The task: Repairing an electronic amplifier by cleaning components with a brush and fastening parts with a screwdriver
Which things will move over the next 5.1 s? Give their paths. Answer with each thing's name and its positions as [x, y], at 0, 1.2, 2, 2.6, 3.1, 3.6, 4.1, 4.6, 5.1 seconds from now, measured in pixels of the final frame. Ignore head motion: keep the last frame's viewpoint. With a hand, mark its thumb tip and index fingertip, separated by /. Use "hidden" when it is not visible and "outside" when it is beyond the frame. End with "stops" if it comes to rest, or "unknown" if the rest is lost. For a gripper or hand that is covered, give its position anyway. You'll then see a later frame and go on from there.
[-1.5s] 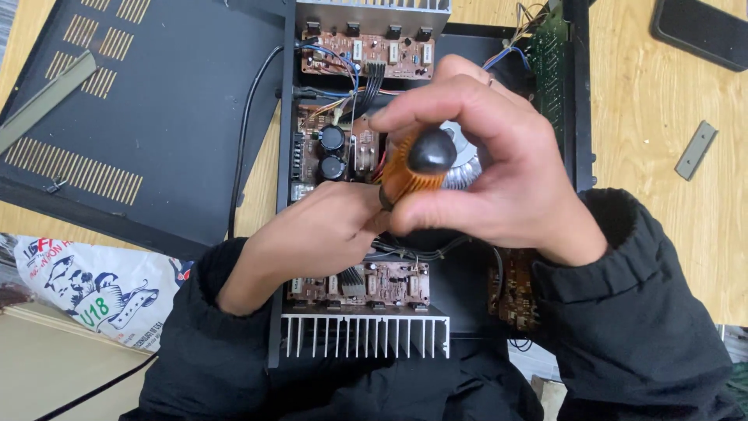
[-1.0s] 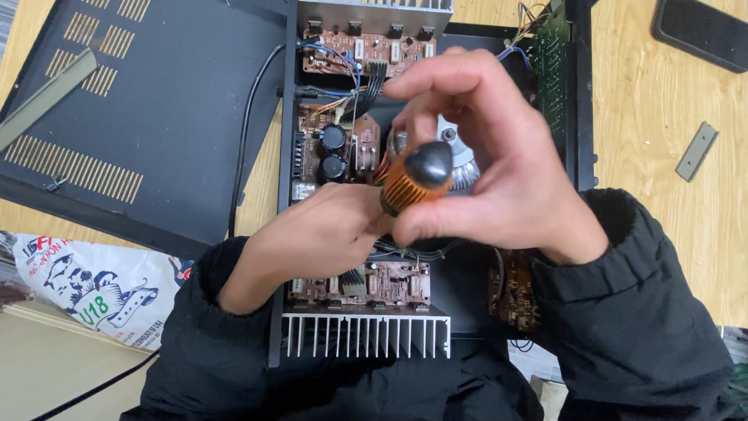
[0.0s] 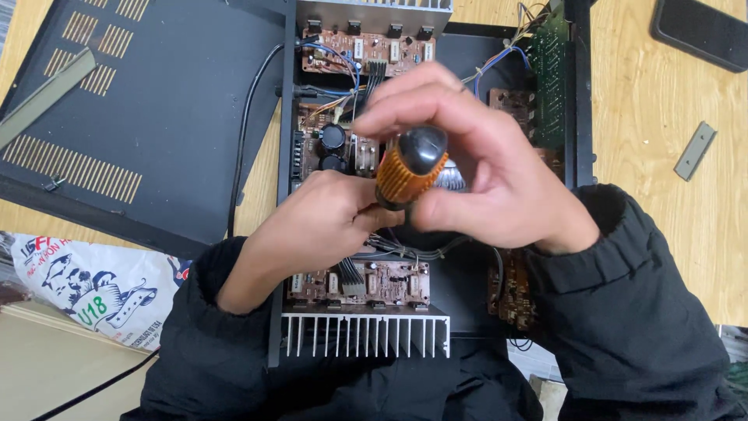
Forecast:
orange-handled screwdriver: [407, 172] [407, 175] [405, 180] [410, 180] [406, 189] [405, 188] [400, 178] [394, 192] [393, 198]
left hand: [389, 218]/[376, 221] [387, 218]/[385, 220] [384, 219]/[384, 218] [383, 222]/[383, 222] [382, 225]/[381, 223] [383, 223]/[381, 221] [383, 222]/[377, 225] [376, 225]/[369, 227] [394, 243]/[405, 225]
right hand: [410, 217]/[365, 133] [405, 213]/[396, 85] [431, 181]/[389, 125] [405, 224]/[394, 133] [406, 240]/[392, 138] [422, 222]/[396, 134] [415, 218]/[379, 117] [393, 223]/[408, 151] [373, 268]/[410, 246]

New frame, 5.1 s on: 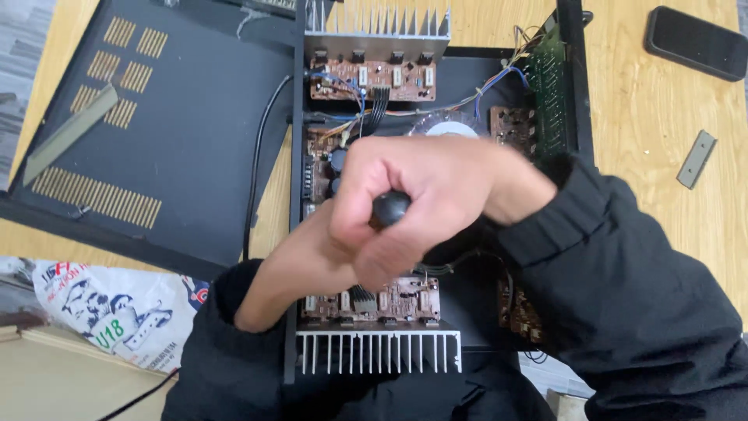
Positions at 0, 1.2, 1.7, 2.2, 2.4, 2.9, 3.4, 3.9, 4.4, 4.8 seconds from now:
orange-handled screwdriver: [389, 209] [418, 203] [416, 202] [416, 194] [407, 205] [509, 194] [432, 177] [373, 172] [355, 176] [353, 176]
left hand: [392, 252]/[402, 235] [376, 242]/[379, 246] [372, 245]/[373, 244] [373, 243]/[384, 245] [395, 230]/[402, 225] [388, 219]/[399, 226] [376, 221]/[386, 224] [320, 214]/[323, 213] [304, 210]/[306, 214] [301, 210]/[302, 215]
right hand: [371, 276]/[404, 253] [354, 191]/[380, 246] [352, 185]/[382, 244] [348, 188]/[391, 244] [434, 133]/[424, 176] [651, 189]/[568, 131] [663, 268]/[659, 261] [660, 278]/[653, 268] [644, 278]/[631, 275] [649, 266]/[636, 253]

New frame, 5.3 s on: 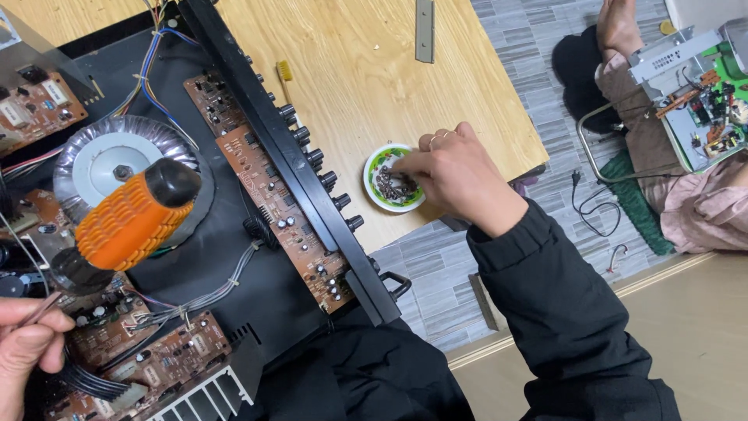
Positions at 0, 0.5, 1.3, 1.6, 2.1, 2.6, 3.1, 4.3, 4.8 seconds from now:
orange-handled screwdriver: [111, 240] [113, 244] [119, 240] [119, 242] [120, 240] [115, 242] [114, 242] [126, 244] [130, 246]
right hand: [419, 176]/[403, 171] [417, 173]/[411, 166] [399, 175]/[392, 165] [413, 169]/[406, 159] [404, 164]/[406, 160] [407, 177]/[402, 171] [409, 179]/[400, 177] [393, 197]/[386, 189] [392, 204]/[392, 198]

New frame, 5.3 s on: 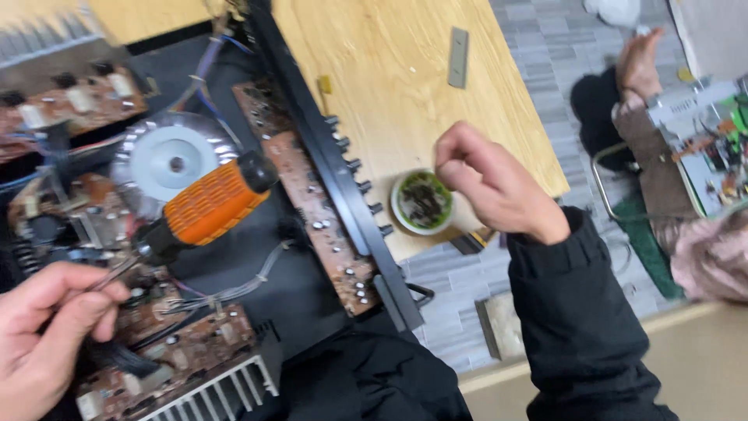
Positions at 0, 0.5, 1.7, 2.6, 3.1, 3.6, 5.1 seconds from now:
orange-handled screwdriver: [185, 223] outside outside outside outside outside outside
small metal screw: hidden hidden [78, 252] [72, 257] [62, 262] [59, 270] hidden
left hand: [103, 298]/[121, 289] outside outside outside outside outside outside
right hand: [449, 172]/[440, 172] [73, 297]/[74, 292] [86, 249]/[82, 244] [77, 260]/[76, 245] [79, 269]/[64, 263] [79, 273]/[52, 264] unknown

